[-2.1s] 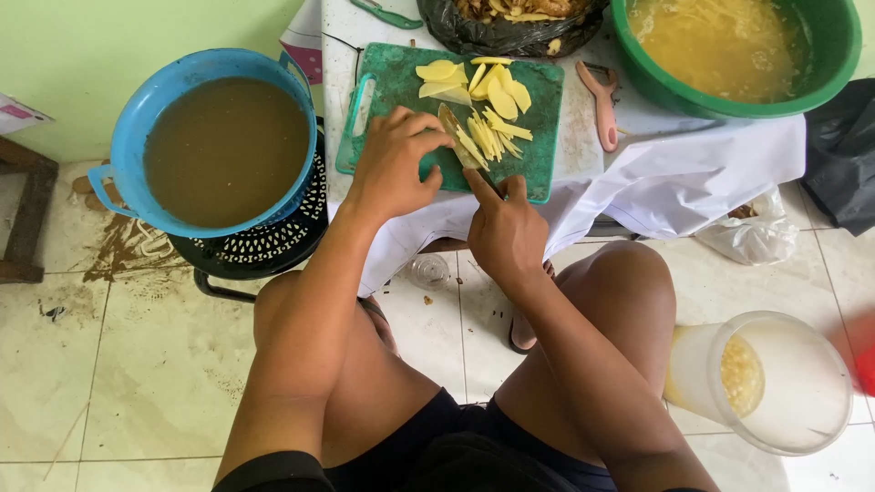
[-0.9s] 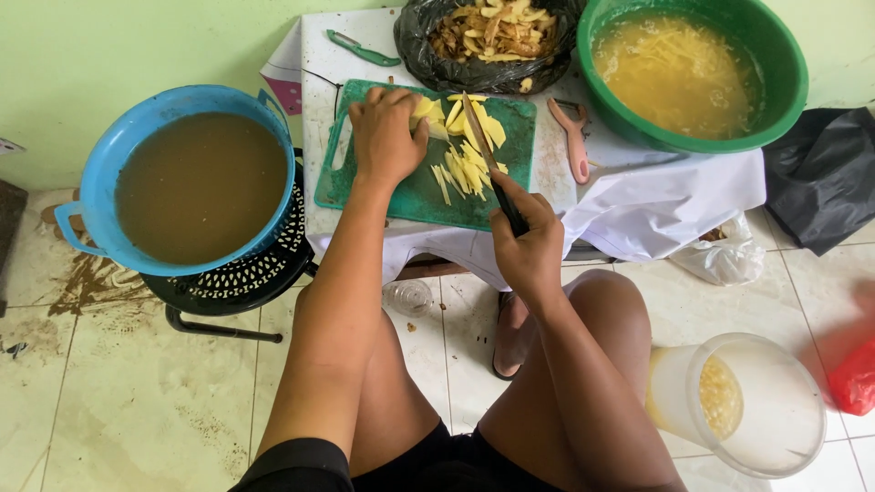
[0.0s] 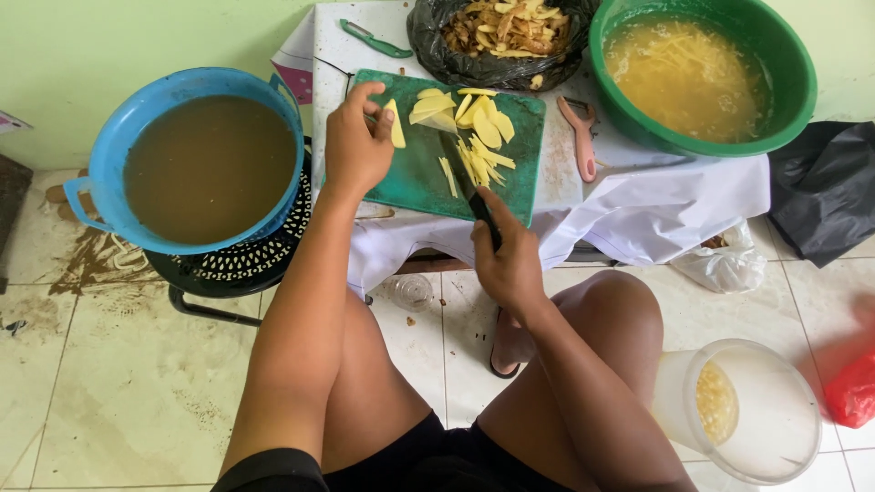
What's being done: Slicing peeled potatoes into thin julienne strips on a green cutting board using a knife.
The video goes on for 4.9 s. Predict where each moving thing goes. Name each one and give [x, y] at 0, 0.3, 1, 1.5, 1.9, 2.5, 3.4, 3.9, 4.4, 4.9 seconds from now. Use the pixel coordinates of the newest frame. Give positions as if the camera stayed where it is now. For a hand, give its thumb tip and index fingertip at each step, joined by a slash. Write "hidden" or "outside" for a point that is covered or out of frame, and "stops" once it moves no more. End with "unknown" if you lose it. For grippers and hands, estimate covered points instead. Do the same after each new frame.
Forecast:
black-handled knife: [469, 189] [455, 196] [441, 193] [435, 197] [436, 195] [435, 193] [435, 196] [431, 190] [446, 187] [432, 195]
yellow potato slice: [395, 124] [392, 167] [419, 180] stops
left hand: [388, 110]/[383, 87] [381, 159]/[380, 133] [410, 176]/[413, 171] [414, 181]/[417, 172] [414, 181]/[417, 171] [414, 178]/[417, 177] stops
right hand: [482, 224]/[480, 190] [467, 229]/[459, 192] [458, 229]/[450, 193] [452, 242]/[438, 197] [451, 250]/[439, 200] [446, 243]/[436, 194] [446, 248]/[436, 200] [444, 242]/[433, 194] [457, 239]/[449, 191] [445, 249]/[434, 199]

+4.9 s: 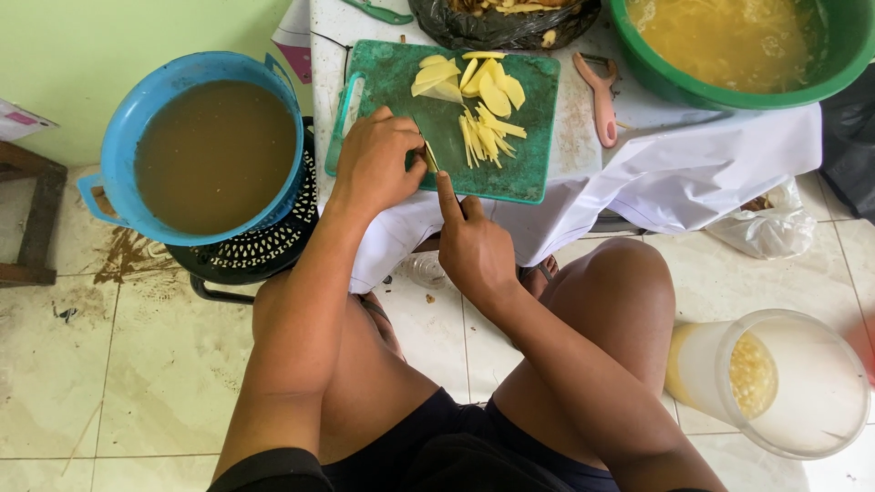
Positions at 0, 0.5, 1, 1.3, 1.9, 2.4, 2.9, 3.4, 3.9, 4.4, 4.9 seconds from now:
black-handled knife: [439, 171] [438, 162] [438, 170] [437, 173] [451, 157] [436, 171] [435, 161] [436, 170] [433, 168] [454, 157] [433, 171]
right hand: [455, 227]/[441, 175] [453, 215]/[441, 165] [454, 226]/[440, 175] [453, 227]/[440, 175] [462, 211]/[454, 161] [452, 226]/[439, 176] [450, 215]/[439, 166] [452, 224]/[439, 173] [449, 223]/[436, 173] [464, 209]/[456, 160] [448, 226]/[436, 177]

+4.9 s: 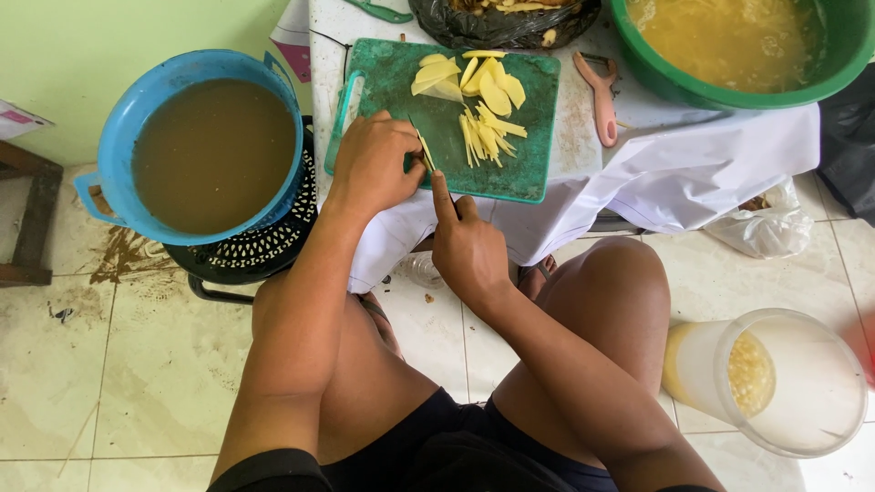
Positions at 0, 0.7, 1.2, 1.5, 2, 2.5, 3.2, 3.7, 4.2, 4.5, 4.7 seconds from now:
black-handled knife: [433, 169] [447, 156] [434, 169] [430, 166] [462, 155] [434, 171] [436, 165] [433, 172] [429, 165] [446, 161] [435, 172]
right hand: [449, 225]/[437, 175] [459, 207]/[450, 158] [448, 222]/[436, 173] [446, 221]/[434, 170] [472, 207]/[467, 159] [450, 224]/[438, 178] [451, 215]/[443, 170] [450, 226]/[441, 181] [446, 219]/[436, 174] [459, 209]/[455, 172] [451, 222]/[444, 185]

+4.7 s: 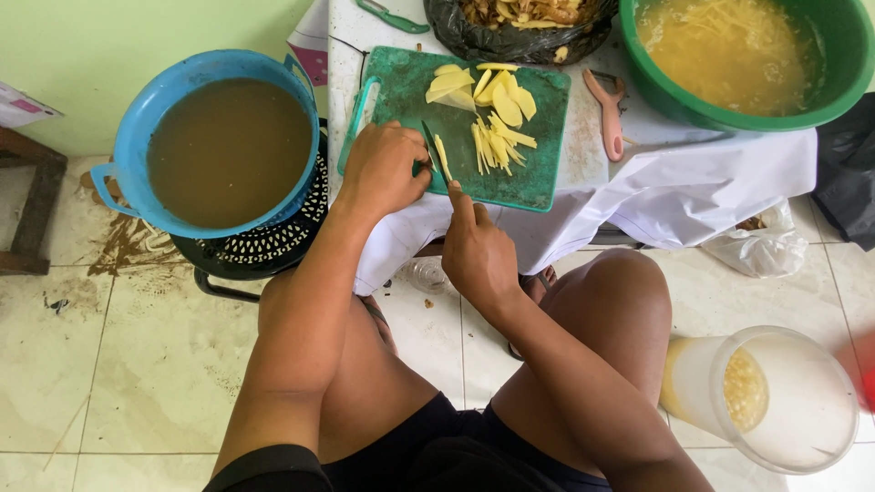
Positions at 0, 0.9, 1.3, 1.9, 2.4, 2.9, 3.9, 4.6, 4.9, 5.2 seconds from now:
black-handled knife: [447, 178] [440, 178] [445, 179] [455, 180] [509, 156] [516, 154] [506, 164] [557, 142] stops
left hand: [424, 167]/[423, 171] [418, 164]/[421, 163] [422, 164]/[421, 169] [403, 145]/[411, 139] [482, 162]/[499, 146] [484, 155]/[499, 144] [483, 167]/[499, 158] [427, 97]/[439, 83] [448, 79]/[453, 68] [452, 83]/[460, 74]
right hand: [460, 227]/[455, 191] [454, 228]/[447, 186] [458, 217]/[450, 185] [472, 212]/[459, 183] [523, 190]/[516, 156] [534, 189]/[523, 163] [526, 198]/[509, 175] [575, 180]/[571, 147] stops

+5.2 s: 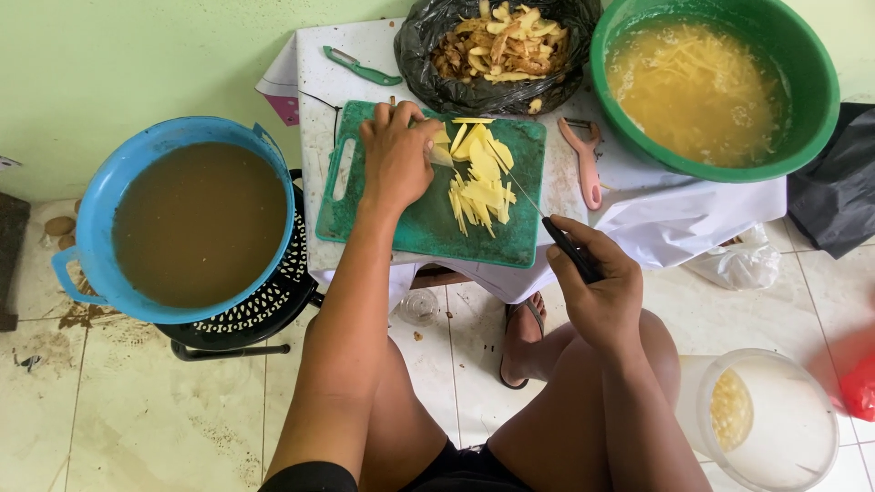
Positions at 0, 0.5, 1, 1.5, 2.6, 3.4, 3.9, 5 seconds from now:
black-handled knife: [540, 213] [526, 217] [449, 246] [440, 245] stops
yellow potato slice: [437, 138] [422, 169] [418, 221] [422, 232] stops
left hand: [428, 142]/[436, 134] [423, 172]/[415, 170] [407, 225]/[405, 218] [413, 232]/[418, 233] [412, 233]/[418, 235] [411, 234]/[414, 234] stops
right hand: [557, 250]/[556, 219] [550, 259]/[548, 223] [465, 283]/[460, 248] [460, 288]/[449, 253] [451, 289]/[438, 246] [451, 293]/[438, 253] stops

